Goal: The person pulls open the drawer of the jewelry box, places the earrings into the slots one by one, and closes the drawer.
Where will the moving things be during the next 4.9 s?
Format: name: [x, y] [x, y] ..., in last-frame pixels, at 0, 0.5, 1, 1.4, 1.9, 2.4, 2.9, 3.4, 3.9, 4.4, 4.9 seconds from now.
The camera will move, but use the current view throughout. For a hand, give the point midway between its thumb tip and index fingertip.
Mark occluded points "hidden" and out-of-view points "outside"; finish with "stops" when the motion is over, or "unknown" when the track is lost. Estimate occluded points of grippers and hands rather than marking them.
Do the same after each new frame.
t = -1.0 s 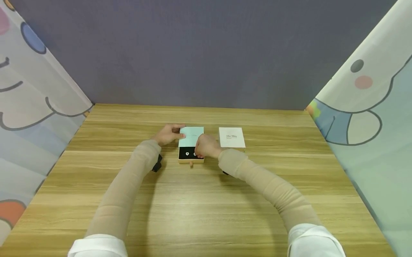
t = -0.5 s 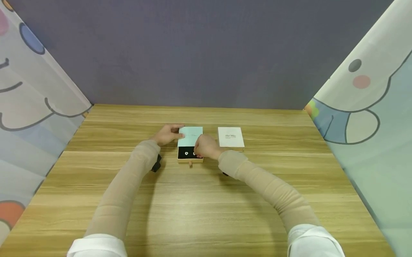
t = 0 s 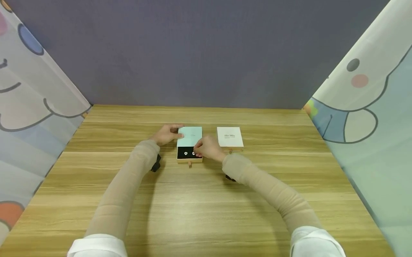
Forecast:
right hand: [193, 153] [193, 151] [191, 167] [188, 170] [186, 166] [185, 166] [185, 166] [185, 162] [185, 160] stops

